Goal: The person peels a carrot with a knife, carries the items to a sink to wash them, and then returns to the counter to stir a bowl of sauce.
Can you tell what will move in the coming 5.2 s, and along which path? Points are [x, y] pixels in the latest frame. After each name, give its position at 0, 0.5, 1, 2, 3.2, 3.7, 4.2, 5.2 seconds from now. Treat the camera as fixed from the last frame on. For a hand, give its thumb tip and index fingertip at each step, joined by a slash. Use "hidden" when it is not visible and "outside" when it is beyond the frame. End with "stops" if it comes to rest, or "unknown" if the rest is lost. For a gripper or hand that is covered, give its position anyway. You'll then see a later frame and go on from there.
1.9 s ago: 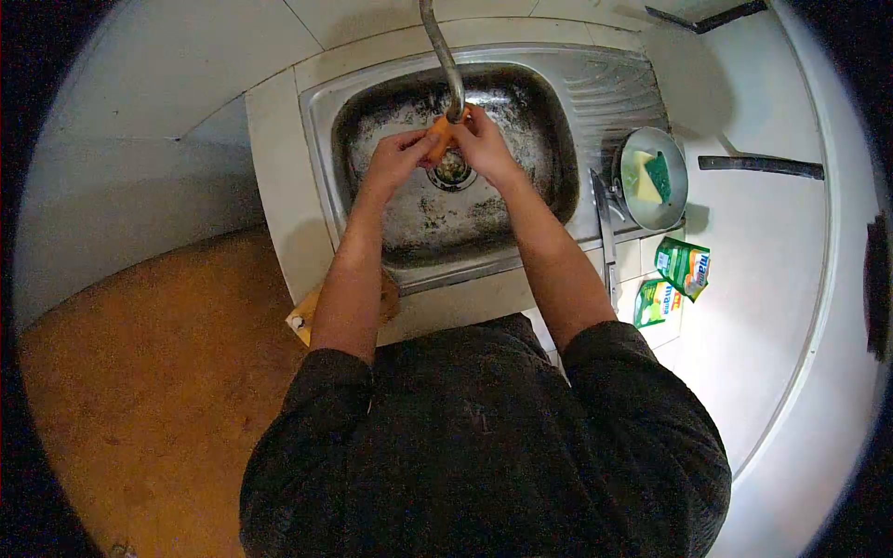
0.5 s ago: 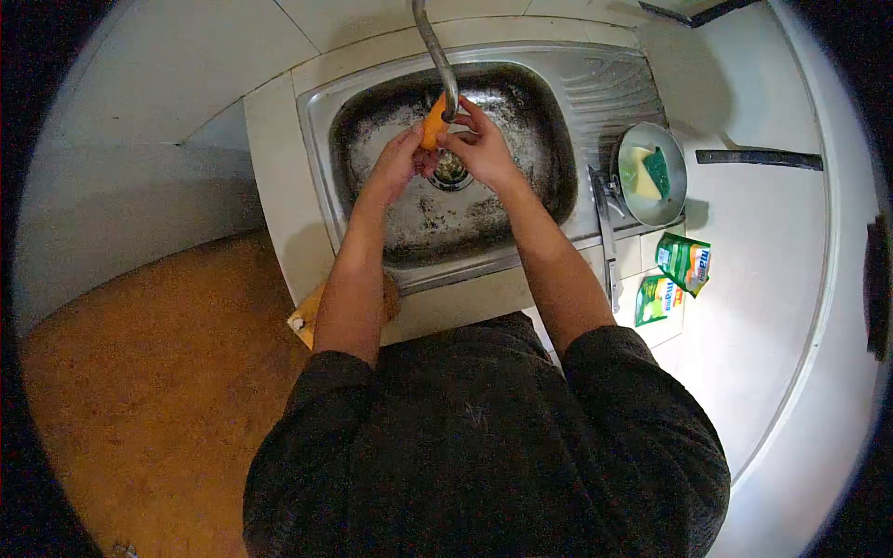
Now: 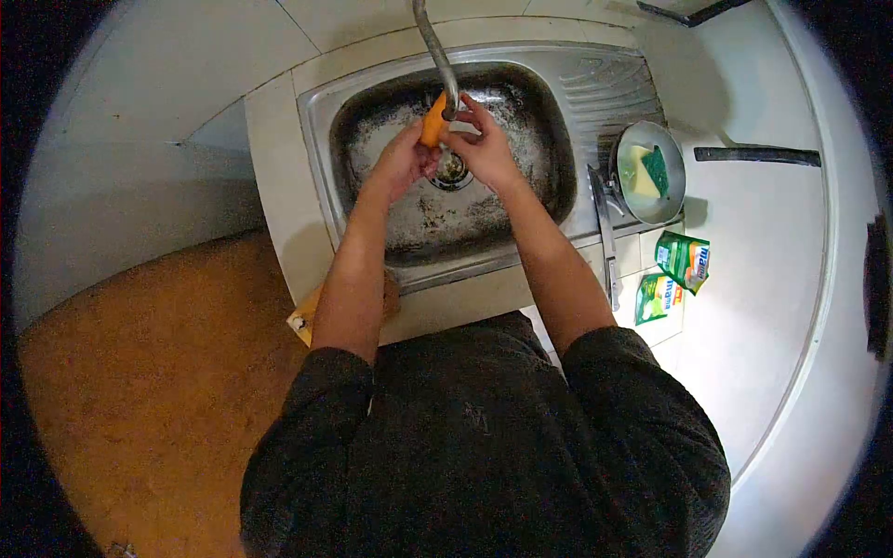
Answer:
peeled carrot: [434, 121] [442, 123] [421, 134] [449, 133] [364, 204] [318, 234] [402, 212] [295, 344]
long kitchen knife: [604, 230] [604, 230] [604, 230] [604, 230] [604, 230] [604, 230] [604, 230] [417, 278]
left hand: [419, 121]/[437, 128] [424, 118]/[444, 126] [418, 134]/[419, 133] [455, 132]/[453, 131] [373, 210]/[391, 195] [340, 221]/[359, 165] [404, 217]/[401, 210] [311, 332]/[305, 337]
right hand: [444, 135]/[464, 97] [452, 129]/[467, 96] [431, 120]/[434, 122] outside [621, 168]/[567, 147] [627, 181]/[571, 147] [581, 239]/[589, 218] [463, 296]/[474, 279]

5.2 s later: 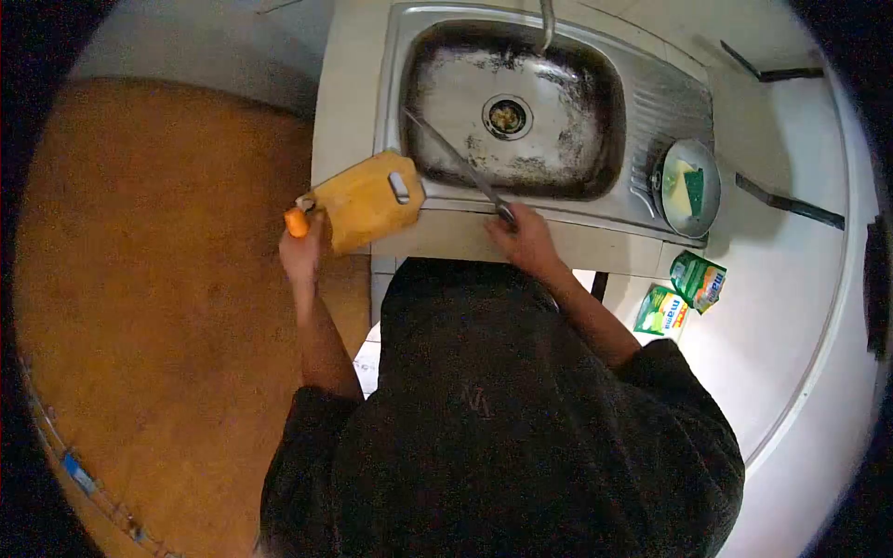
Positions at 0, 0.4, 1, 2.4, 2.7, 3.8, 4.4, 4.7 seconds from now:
peeled carrot: [296, 223] [294, 223] [320, 217] [354, 135] [350, 139] [314, 148] [280, 194] [285, 202]
wooden cutting board: [366, 201] [356, 208] [398, 206] [456, 145] [451, 142] [404, 124] [355, 154] [364, 165]
long kitchen knife: [463, 167] [380, 136] [496, 109] [537, 184] [540, 184] [564, 147] outside outside
left hand: [317, 215]/[308, 221] [318, 221]/[312, 222] [346, 205]/[335, 206] [386, 130]/[385, 129] [381, 131]/[380, 129] [343, 131]/[332, 136] [303, 175]/[296, 182] [307, 181]/[299, 188]
right hand: [488, 225]/[502, 216] [406, 193]/[428, 183] [451, 188]/[487, 175] [571, 232]/[581, 240] [569, 232]/[575, 241] [583, 195]/[597, 203] outside outside

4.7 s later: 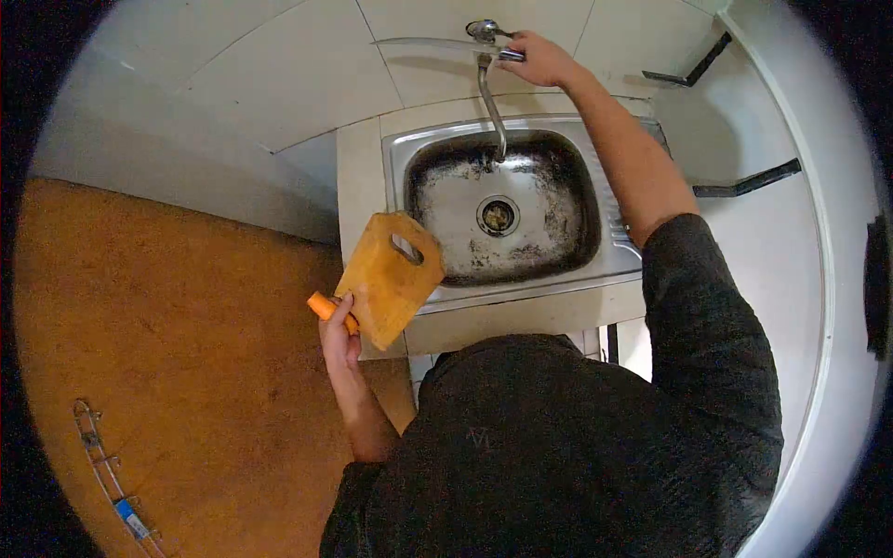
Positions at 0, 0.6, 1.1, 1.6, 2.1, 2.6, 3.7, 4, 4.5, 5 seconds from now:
peeled carrot: [332, 312] [331, 320] [338, 307] [339, 303] [341, 305] [327, 321] [343, 345] [351, 346] [390, 329] [538, 361]
wooden cutting board: [391, 278] [380, 286] [393, 277] [392, 271] [396, 273] [378, 285] [402, 310] [412, 320] [464, 330] [569, 407]
long kitchen knife: [455, 46] [518, 215] [526, 193] [490, 184] [528, 184] [495, 134] [517, 68] [549, 208] [618, 332] [650, 429]
left hand: [348, 295]/[342, 301] [345, 302]/[341, 309] [354, 291]/[349, 298] [353, 285]/[348, 294] [355, 287]/[353, 291] [341, 303]/[336, 310] [357, 327]/[352, 333] [366, 333]/[363, 327] [416, 322]/[405, 324] [558, 373]/[546, 367]
right hand: [495, 64]/[507, 56] [547, 236]/[564, 235] [556, 218]/[568, 213] [531, 192]/[531, 181] [569, 199]/[567, 182] [550, 171]/[562, 161] [531, 101]/[544, 108] [564, 247]/[575, 246] [616, 350]/[598, 364] [647, 459]/[638, 467]

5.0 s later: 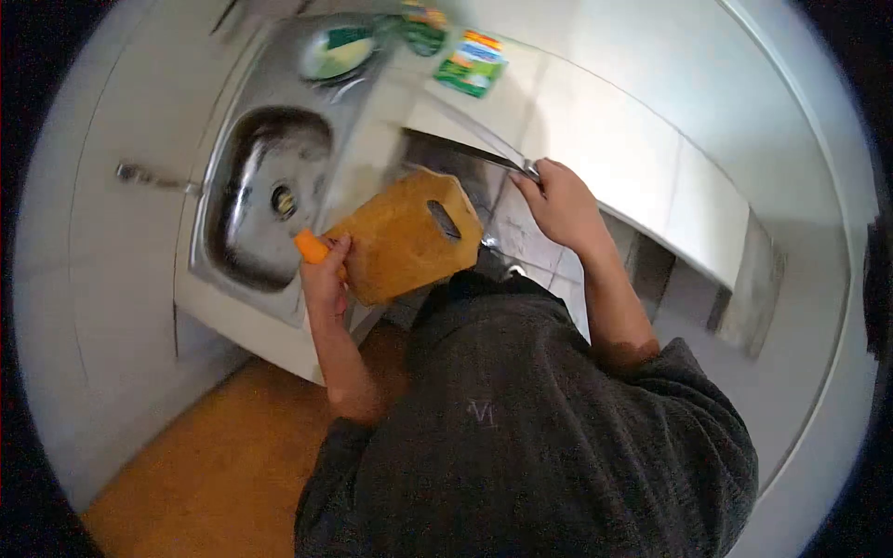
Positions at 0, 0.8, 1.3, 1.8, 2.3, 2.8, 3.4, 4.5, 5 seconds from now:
peeled carrot: [315, 252] [621, 210] [689, 302] [714, 417] [679, 489] [635, 527] outside outside outside
wooden cutting board: [402, 236] [632, 277] [667, 358] [680, 452] [661, 497] [626, 529] outside outside outside
long kitchen knife: [477, 152] [722, 318] [696, 419] [664, 500] [623, 537] [601, 553] outside outside outside
left hand: [344, 236]/[331, 245] [633, 229]/[626, 216] [687, 323]/[686, 310] [699, 434]/[704, 426] [669, 493]/[672, 490] [626, 529]/[629, 526] outside outside outside
right hand: [517, 173]/[538, 187] [698, 341]/[680, 349] [676, 424]/[659, 416] [656, 495]/[646, 486] [639, 521]/[638, 507] [617, 541]/[620, 530] outside outside outside

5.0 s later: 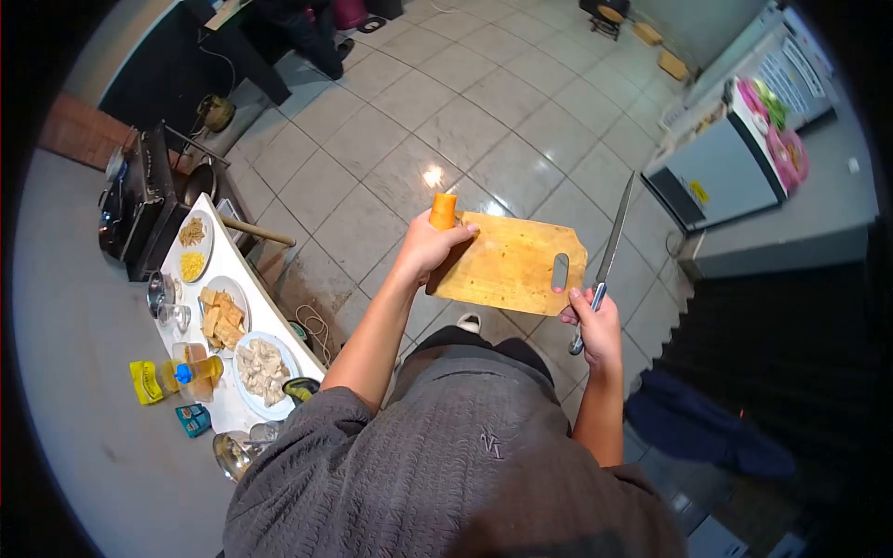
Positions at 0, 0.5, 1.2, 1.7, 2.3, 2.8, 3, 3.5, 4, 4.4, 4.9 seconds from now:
peeled carrot: [444, 213] [526, 63] outside outside outside outside outside outside outside outside outside
wooden cutting board: [507, 264] [572, 105] outside outside outside outside outside outside outside outside outside
long kitchen knife: [608, 262] [643, 115] outside outside outside outside outside outside outside outside outside
left hand: [477, 230]/[464, 224] [550, 73]/[537, 74] outside outside outside outside outside outside outside outside outside
right hand: [574, 289]/[581, 299] [622, 126]/[630, 134] outside outside outside outside outside outside outside outside outside

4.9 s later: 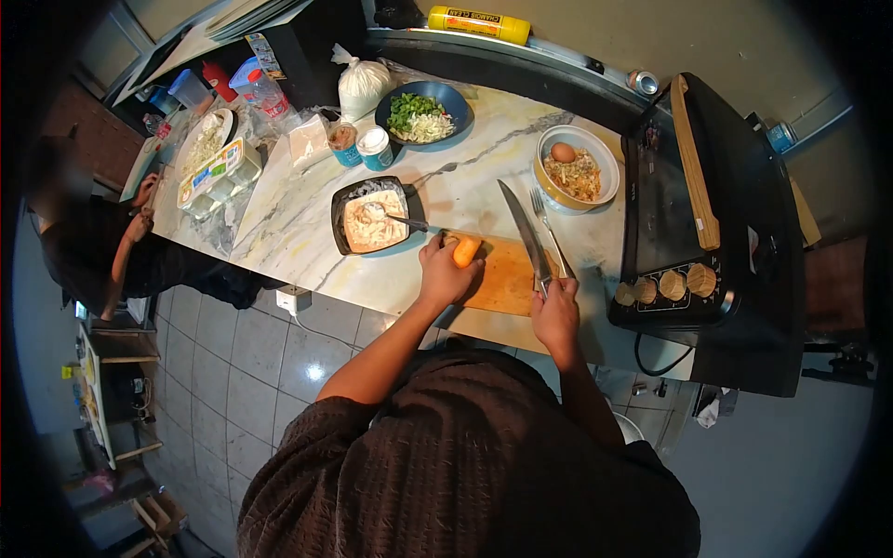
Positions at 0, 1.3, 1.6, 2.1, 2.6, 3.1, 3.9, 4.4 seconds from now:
peeled carrot: [466, 251] [467, 241] [476, 245] [581, 180] [572, 166] stops
black square bowl of sauce: [371, 216] [371, 216] [371, 216] [371, 216] [371, 216] [373, 217] [377, 267] [402, 495]
metal spoon: [395, 218] [395, 218] [395, 218] [395, 218] [395, 218] [399, 218] [397, 287] [387, 551]
left hand: [479, 264]/[465, 245] [468, 260]/[452, 235] [478, 266]/[466, 240] [450, 244]/[452, 242] [344, 216]/[341, 213] [341, 212]/[343, 215] [338, 248]/[365, 234] [388, 469]/[416, 467]
right hand: [537, 293]/[550, 288] [527, 289]/[543, 277] [494, 258]/[503, 259] [577, 175]/[581, 182] [547, 169]/[555, 167] [395, 225]/[402, 229] [401, 328]/[411, 310] [381, 553]/[387, 556]

